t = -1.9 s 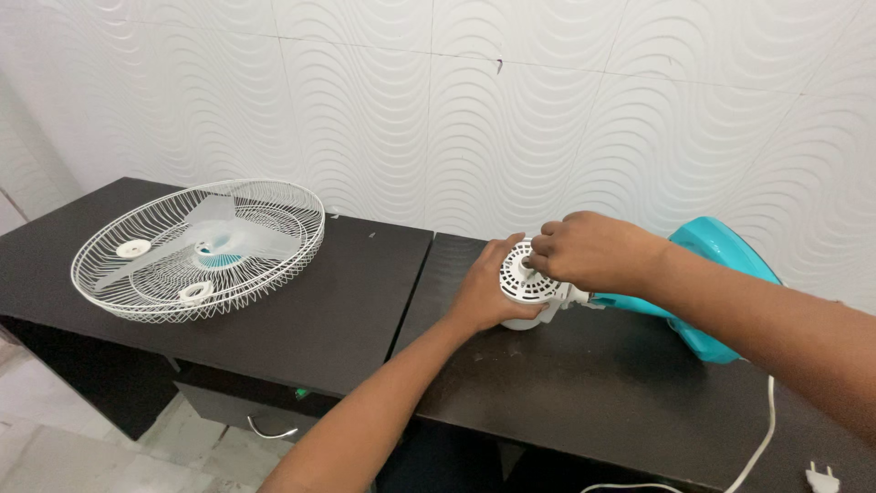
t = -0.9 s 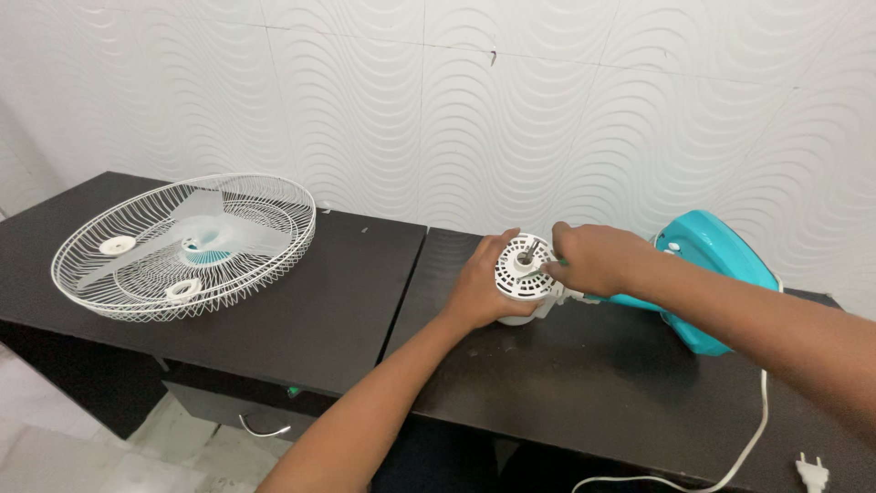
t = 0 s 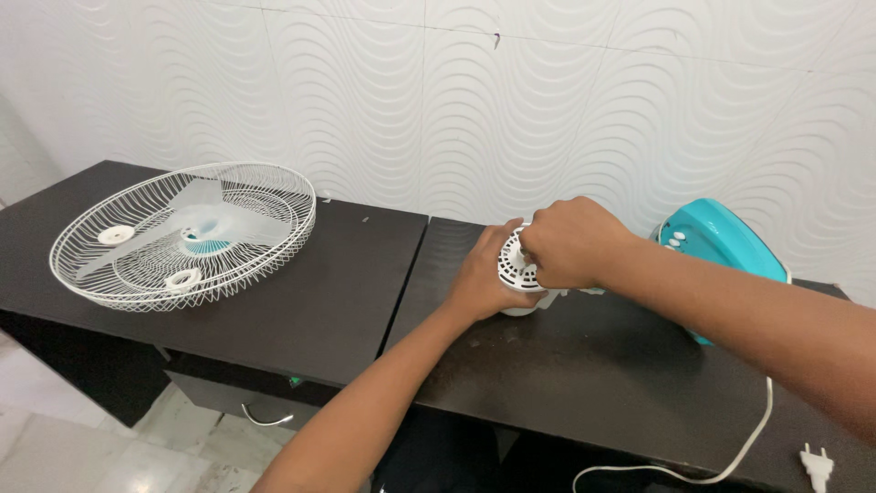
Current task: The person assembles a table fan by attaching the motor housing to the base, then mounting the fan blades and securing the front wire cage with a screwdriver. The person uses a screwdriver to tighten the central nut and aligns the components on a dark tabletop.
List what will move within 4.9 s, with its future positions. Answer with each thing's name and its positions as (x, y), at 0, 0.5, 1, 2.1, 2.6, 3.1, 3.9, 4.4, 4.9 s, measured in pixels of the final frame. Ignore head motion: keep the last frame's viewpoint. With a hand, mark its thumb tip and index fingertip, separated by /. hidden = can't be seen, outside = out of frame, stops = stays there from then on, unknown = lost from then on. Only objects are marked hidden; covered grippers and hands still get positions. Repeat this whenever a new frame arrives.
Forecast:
teal fan stand with white motor housing: (630, 281) (631, 281) (630, 290) (644, 295) (652, 295) stops
green-handled screwdriver: (540, 261) (541, 260) (611, 263) (565, 290) (551, 289) (558, 281) (563, 277) (553, 279) hidden
left hand: (541, 300)/(519, 220) (541, 299)/(520, 222) (545, 326)/(521, 241) (541, 342)/(522, 260) stops
right hand: (546, 269)/(548, 260) (541, 257)/(561, 253) (614, 271)/(609, 250) (581, 314)/(564, 290) (564, 306)/(564, 292) (572, 296)/(576, 268) (579, 294)/(567, 253) (560, 294)/(570, 277) (542, 280)/(579, 283)

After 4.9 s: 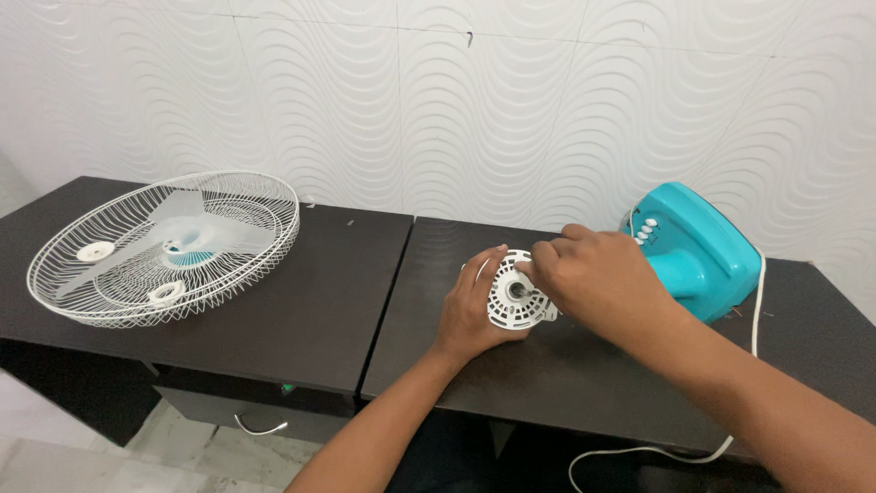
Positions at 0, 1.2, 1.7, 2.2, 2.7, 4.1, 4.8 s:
right hand: (522, 270)/(559, 271) (558, 294)/(569, 280) (562, 295)/(545, 272) (543, 271)/(576, 277) (551, 284)/(557, 270) (542, 278)/(557, 272) (550, 273)/(546, 261)

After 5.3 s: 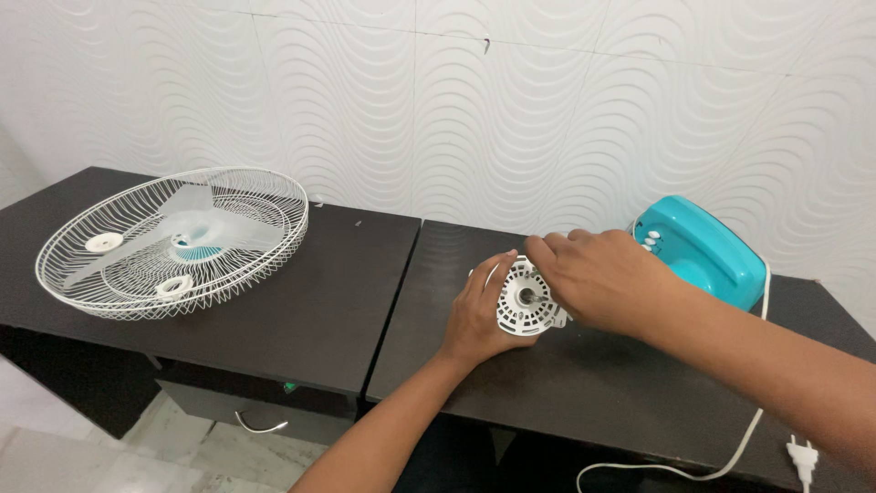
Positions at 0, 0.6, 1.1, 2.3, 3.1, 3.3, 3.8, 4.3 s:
green-handled screwdriver: hidden (546, 271) (552, 280) (547, 273) (559, 316) (558, 312) (540, 292) (538, 289)
left hand: (542, 332)/(514, 254) (538, 331)/(515, 253) (539, 333)/(514, 253) (538, 328)/(510, 249) (538, 323)/(512, 244) (538, 322)/(511, 242) (535, 315)/(511, 235) (535, 314)/(509, 233)
right hand: (558, 285)/(545, 253) (558, 285)/(566, 268) (550, 286)/(564, 261) (548, 270)/(576, 280) (567, 323)/(565, 312) (563, 319)/(563, 310) (554, 309)/(561, 299) (555, 291)/(539, 279)

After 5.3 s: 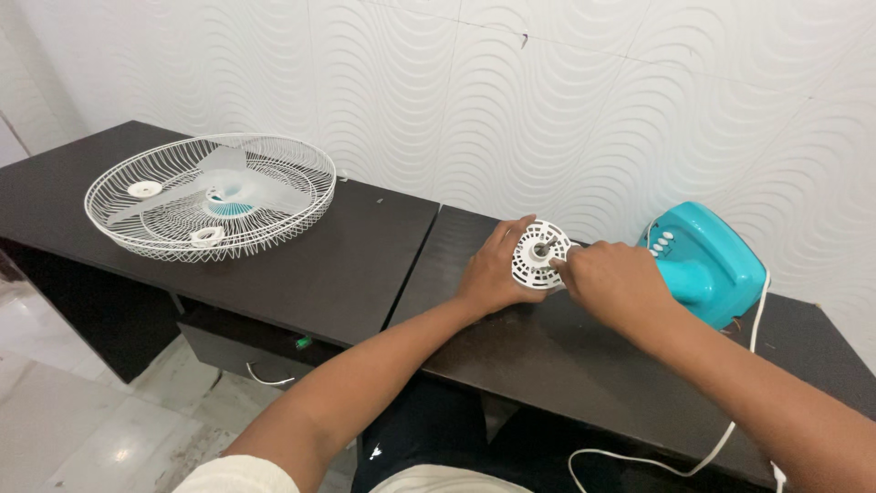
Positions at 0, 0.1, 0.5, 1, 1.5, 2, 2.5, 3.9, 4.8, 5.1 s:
green-handled screwdriver: (557, 267) (559, 266) (561, 260) (554, 259) (568, 262) (597, 300) (590, 310) (530, 321) stops
white wire rear grille with perforated hub: (219, 200) (219, 200) (219, 200) (219, 200) (219, 200) (219, 200) (219, 200) (219, 200) (245, 209) (253, 213)
left hand: (545, 295)/(535, 217) (546, 294)/(535, 217) (546, 292)/(536, 214) (546, 295)/(535, 214) (551, 291)/(535, 212) (552, 268)/(536, 199) (551, 275)/(527, 199) (301, 241)/(303, 239) (317, 249)/(298, 244) (328, 237)/(297, 232)
right hand: (556, 267)/(584, 275) (559, 270)/(581, 265) (591, 272)/(577, 256) (565, 261)/(567, 251) (574, 247)/(597, 269) (617, 298)/(604, 332) (606, 305)/(596, 338) (546, 317)/(546, 345) stops

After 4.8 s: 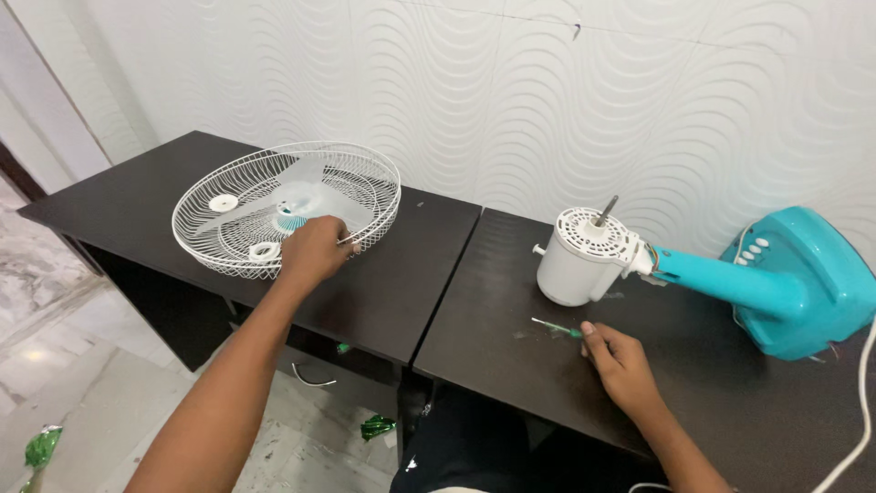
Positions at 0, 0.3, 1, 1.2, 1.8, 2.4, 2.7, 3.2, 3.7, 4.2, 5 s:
green-handled screwdriver: (571, 331) (571, 326) (563, 317) (573, 319) (580, 273) (489, 284) (480, 278) (481, 278) (493, 272) (484, 266) hidden
white wire rear grille with perforated hub: (290, 214) (300, 221) (325, 213) (341, 204) (413, 257) stops
translucent three-blade fan propeller: (296, 199) (296, 199) (337, 205) (356, 204) (419, 252) (437, 252) (429, 246) (431, 247) (439, 245) (414, 214) (251, 175)
white plastic ring nut: (264, 252) (264, 252) (264, 252) (293, 240) (340, 295) (364, 296) (363, 296) (374, 302) (372, 277) (369, 293) (247, 193)
white round blade cap: (223, 203) (223, 203) (223, 203) (275, 199) (344, 214) (376, 208) (370, 214) stops
left hand: (357, 252)/(339, 248) (368, 241)/(338, 235) (390, 222)/(384, 196) (408, 227)/(403, 209) (452, 360)/(457, 346) (471, 353)/(475, 344) (474, 352)/(460, 330) (371, 322)/(376, 288) (377, 288)/(379, 253) (389, 253)/(380, 275) (238, 166)/(246, 169)
right hand: (586, 329)/(588, 357) (587, 326)/(590, 353) (573, 314)/(581, 345) (579, 311)/(579, 338) (558, 272)/(592, 283) (472, 293)/(503, 296) (463, 288)/(487, 288) (464, 290)/(486, 288) (474, 274)/(481, 285) (463, 262)/(460, 277) (431, 369)/(431, 347)

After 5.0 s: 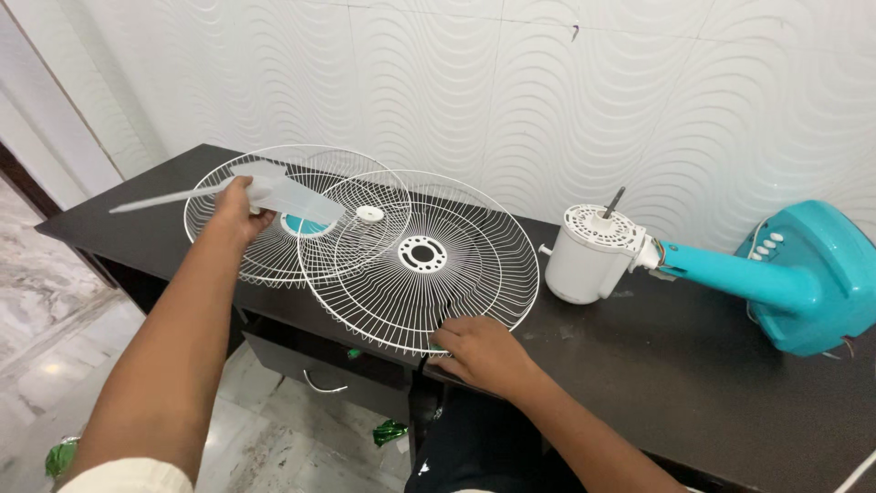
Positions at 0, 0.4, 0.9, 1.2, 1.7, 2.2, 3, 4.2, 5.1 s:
green-handled screwdriver: hidden hidden hidden hidden (525, 477) (553, 469) (591, 458) (583, 331) hidden
white wire rear grille with perforated hub: (422, 253) (426, 250) (429, 267) (448, 301) (451, 343) (457, 332) (480, 308) (473, 170) (629, 189)
translucent three-blade fan propeller: (260, 185) (252, 199) (271, 200) (306, 203) (307, 218) (312, 207) stops
white plastic ring nut: (256, 200) (253, 212) (274, 215) (292, 220) (337, 232) stops
white round blade cap: (370, 214) (362, 214) (357, 236) (372, 263) (384, 301) (367, 275) (347, 246) hidden (282, 223)
left hand: (247, 176)/(255, 180) (234, 193)/(252, 188) (252, 192)/(267, 196) (289, 186)/(308, 192) (355, 208)/(340, 217) (425, 312)/(443, 277) (358, 262)/(367, 235) (322, 227)/(319, 208) (584, 287)/(562, 225)
right hand: (437, 365)/(436, 343) (473, 362)/(466, 349) (498, 380)/(486, 372) (529, 445)/(518, 427) (538, 484)/(530, 467) (516, 465)/(510, 453) (600, 467)/(583, 427) (608, 324)/(573, 308) (684, 331)/(669, 305)

